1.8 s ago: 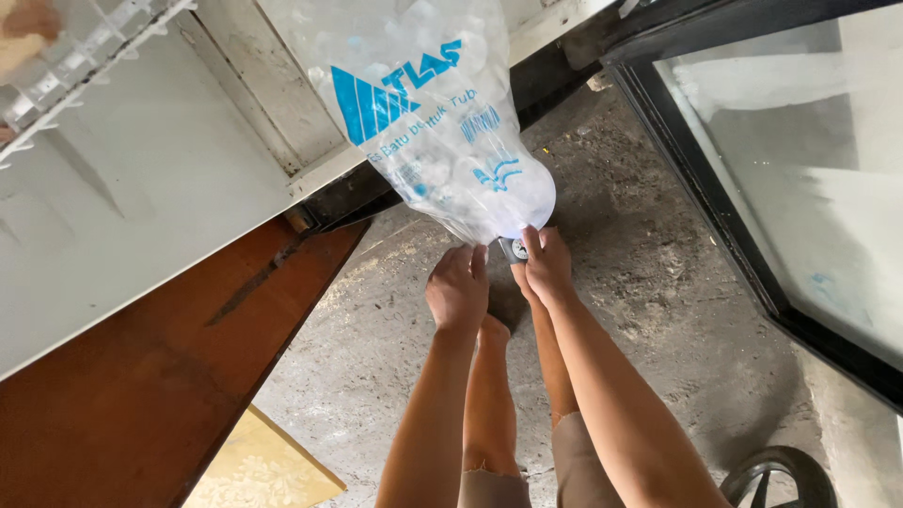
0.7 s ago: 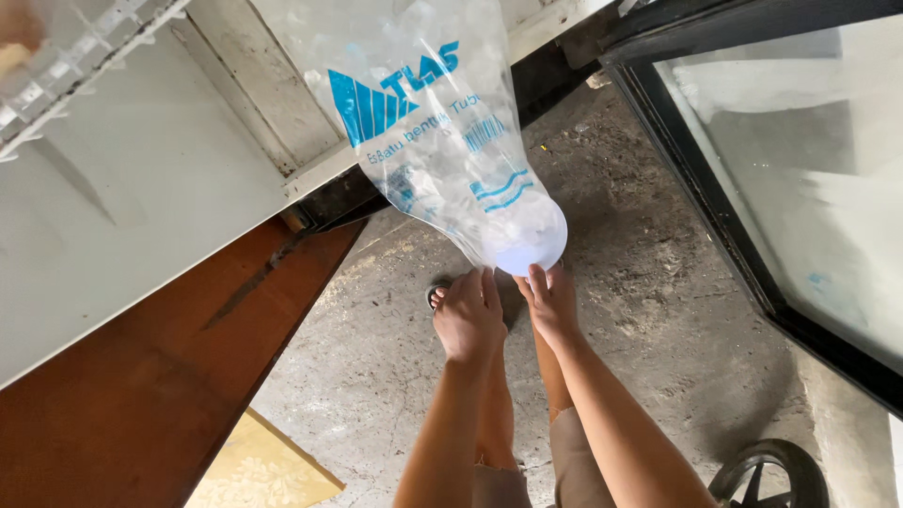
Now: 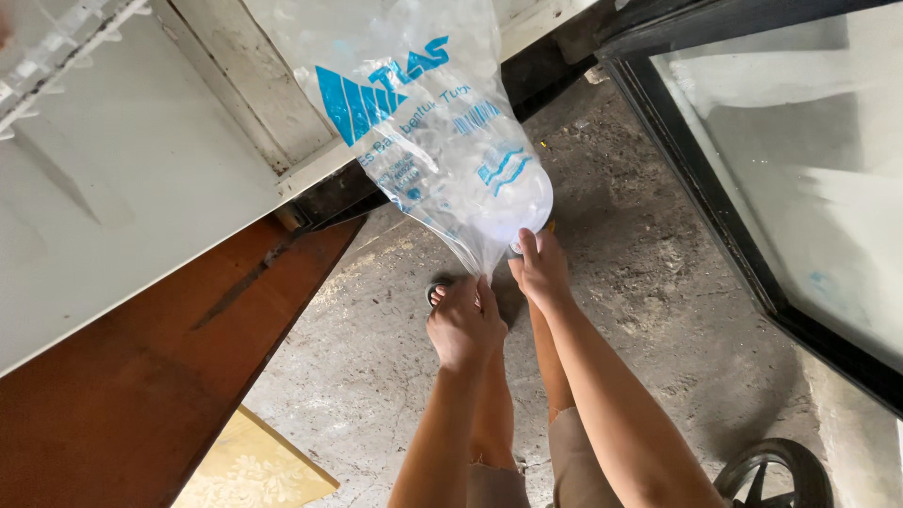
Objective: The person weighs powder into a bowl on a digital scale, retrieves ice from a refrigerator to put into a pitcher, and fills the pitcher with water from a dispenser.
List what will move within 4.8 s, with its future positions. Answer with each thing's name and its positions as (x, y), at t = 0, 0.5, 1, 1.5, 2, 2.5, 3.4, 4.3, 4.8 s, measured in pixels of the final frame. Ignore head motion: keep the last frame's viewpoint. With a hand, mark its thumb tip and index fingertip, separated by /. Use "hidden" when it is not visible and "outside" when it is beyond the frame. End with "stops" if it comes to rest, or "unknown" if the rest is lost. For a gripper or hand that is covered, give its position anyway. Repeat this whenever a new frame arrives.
clear plastic ice bag with blue print: (418, 116) (417, 116) (420, 117) (430, 116) (435, 134) (436, 135) (434, 133) (434, 135) (390, 33)
translucent plastic pitcher: (514, 203) (519, 222) (530, 246) (527, 265) (533, 224) (538, 248) (540, 217) (540, 276) (551, 301)
left hand: (482, 287)/(482, 310) (473, 294)/(478, 305) (451, 293)/(460, 301) (450, 277)/(456, 278) (482, 316)/(482, 319) (468, 318)/(468, 317) (461, 326)/(464, 329) (459, 315)/(464, 315) (287, 60)/(295, 55)
right hand: (518, 251)/(526, 249) (523, 260)/(528, 264) (544, 277)/(541, 287) (547, 295)/(542, 298) (545, 277)/(551, 285) (558, 280)/(551, 280) (562, 255)/(559, 241) (565, 306)/(556, 298) (582, 342)/(572, 331)

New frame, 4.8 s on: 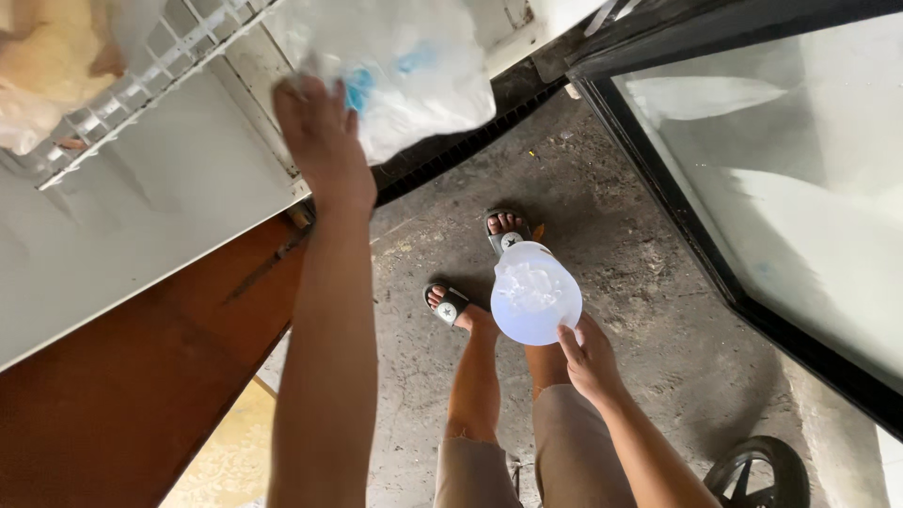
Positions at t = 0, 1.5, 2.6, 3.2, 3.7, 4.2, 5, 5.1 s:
clear plastic ice bag with blue print: (395, 73) (234, 119) (234, 119) (234, 119) (234, 119) (234, 119) hidden hidden
translucent plastic pitcher: (535, 296) (433, 321) (447, 363) outside (374, 503) outside (542, 401) (691, 369)
black-framed glass refrigerator door: (776, 190) (776, 190) (776, 190) (776, 190) outside hidden hidden hidden
left hand: (312, 91)/(317, 85) (456, 363)/(475, 391) (465, 413)/(481, 415) outside outside outside (531, 448)/(532, 461) (660, 426)/(645, 447)
right hand: (561, 333)/(554, 324) (480, 370)/(480, 380) unknown

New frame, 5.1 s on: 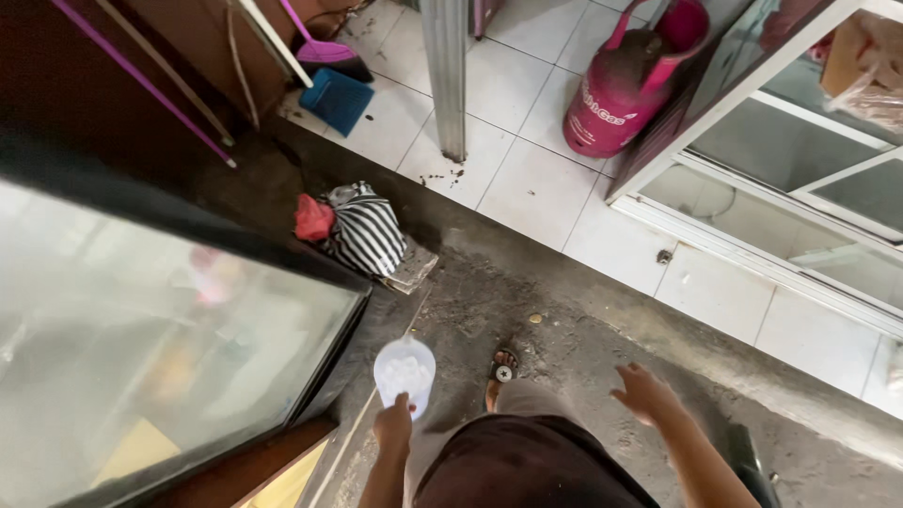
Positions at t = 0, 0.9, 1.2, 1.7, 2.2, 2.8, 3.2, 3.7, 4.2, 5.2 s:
translucent plastic pitcher: (404, 373) (520, 7) outside outside outside outside outside outside outside outside
left hand: (403, 402)/(419, 420) (494, 36)/(490, 57) outside outside outside outside outside outside outside outside
right hand: (608, 397)/(614, 371) (590, 149)/(592, 140) (601, 56)/(599, 58) outside outside outside outside outside outside outside

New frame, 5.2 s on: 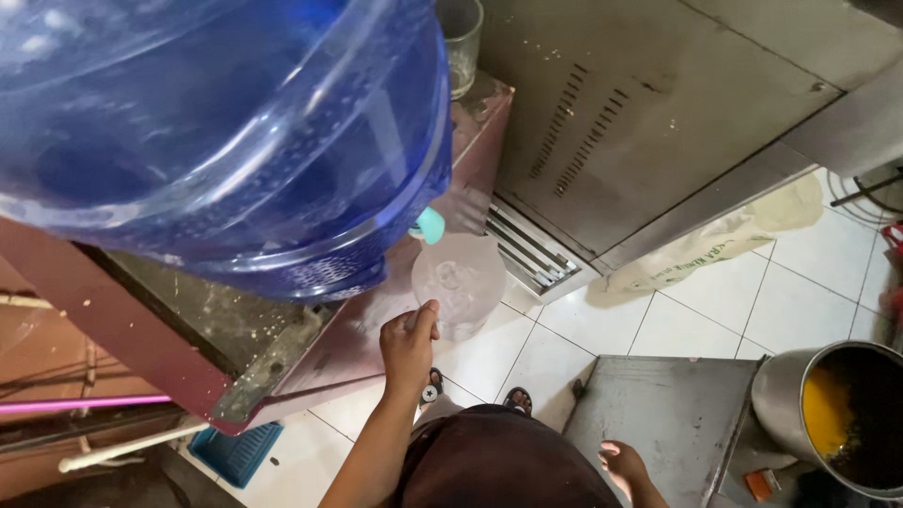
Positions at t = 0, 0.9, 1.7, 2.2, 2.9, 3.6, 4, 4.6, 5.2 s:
left hand: (433, 314)/(435, 349) (430, 313)/(435, 348) (427, 313)/(428, 350) (423, 310)/(426, 348) (416, 309)/(413, 348) (414, 304)/(410, 348) (414, 306)/(414, 347) (413, 307)/(410, 350) (412, 307)/(405, 353)

